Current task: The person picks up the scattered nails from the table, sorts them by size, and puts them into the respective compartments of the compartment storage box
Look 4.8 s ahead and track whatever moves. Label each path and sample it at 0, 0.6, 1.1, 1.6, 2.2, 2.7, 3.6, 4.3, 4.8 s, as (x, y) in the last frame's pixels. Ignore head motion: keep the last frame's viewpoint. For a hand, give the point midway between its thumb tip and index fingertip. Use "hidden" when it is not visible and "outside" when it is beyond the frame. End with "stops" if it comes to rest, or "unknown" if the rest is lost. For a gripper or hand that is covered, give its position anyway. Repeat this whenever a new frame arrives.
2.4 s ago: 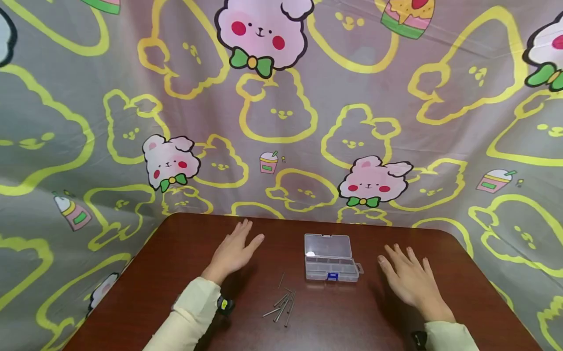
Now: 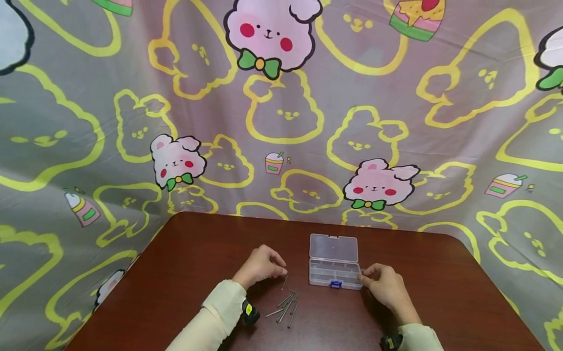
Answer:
thin metal nail: (284, 283) (284, 284) (284, 284) (280, 281) (288, 281) (295, 276) (313, 271) (322, 274) (323, 278)
left hand: (286, 271) (290, 278) (287, 279) (287, 277) (290, 272) (296, 267) (305, 268) (316, 275) (319, 275)

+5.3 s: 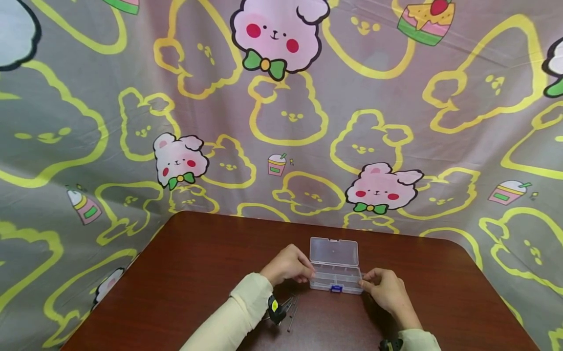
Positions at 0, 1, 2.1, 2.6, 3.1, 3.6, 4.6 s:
short metal nail: hidden hidden (292, 294) (294, 276) (310, 267) (320, 268) (341, 273)
left hand: (315, 277) (298, 291) (287, 297) (294, 281) (308, 271) (319, 270) (338, 276)

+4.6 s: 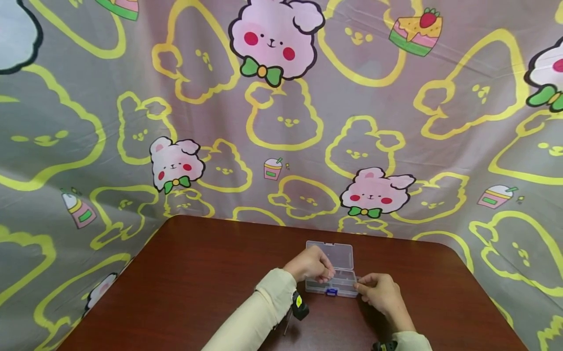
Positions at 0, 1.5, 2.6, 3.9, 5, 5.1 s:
long metal nail: hidden hidden hidden (272, 318) (281, 303) (284, 300)
left hand: (333, 278) (336, 286) (303, 295) (265, 327) (273, 310) (277, 304)

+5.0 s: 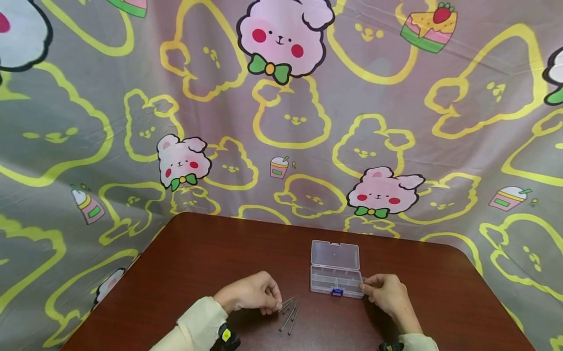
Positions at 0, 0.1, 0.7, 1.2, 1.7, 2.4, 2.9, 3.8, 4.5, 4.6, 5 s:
long metal nail: (286, 302) (289, 299) (298, 284) (304, 279) (310, 275) (320, 276) (323, 282) hidden hidden hidden hidden
left hand: (278, 309) (282, 304) (293, 287) (299, 283) (305, 278) (315, 278) (316, 281) (307, 285) (296, 294) (294, 295) (283, 306)

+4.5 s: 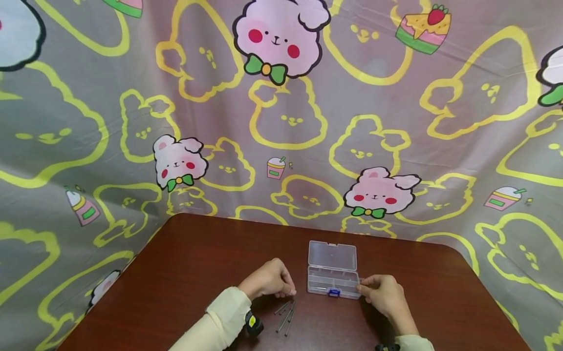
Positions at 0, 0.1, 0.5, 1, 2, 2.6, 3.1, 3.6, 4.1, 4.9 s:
metal nail: (281, 308) (281, 308) (281, 308) (282, 308) (281, 299) (289, 288) (297, 283) (299, 280) (303, 279) (306, 278)
left hand: (293, 295) (291, 296) (280, 307) (276, 317) (272, 303) (282, 292) (289, 285) (293, 279) (298, 278) (302, 274)

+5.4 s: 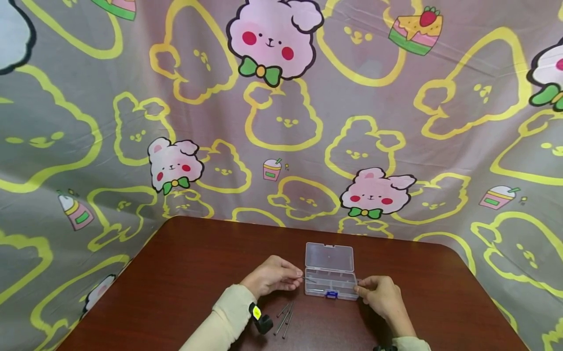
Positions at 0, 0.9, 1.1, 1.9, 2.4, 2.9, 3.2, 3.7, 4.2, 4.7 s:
metal nail: (282, 311) (282, 311) (282, 311) (282, 311) (282, 311) (284, 310) (284, 309) (283, 308) (287, 287) (291, 279)
left hand: (303, 276) (310, 281) (312, 282) (299, 287) (287, 303) (280, 319) (280, 319) (274, 314) (281, 294) (285, 283)

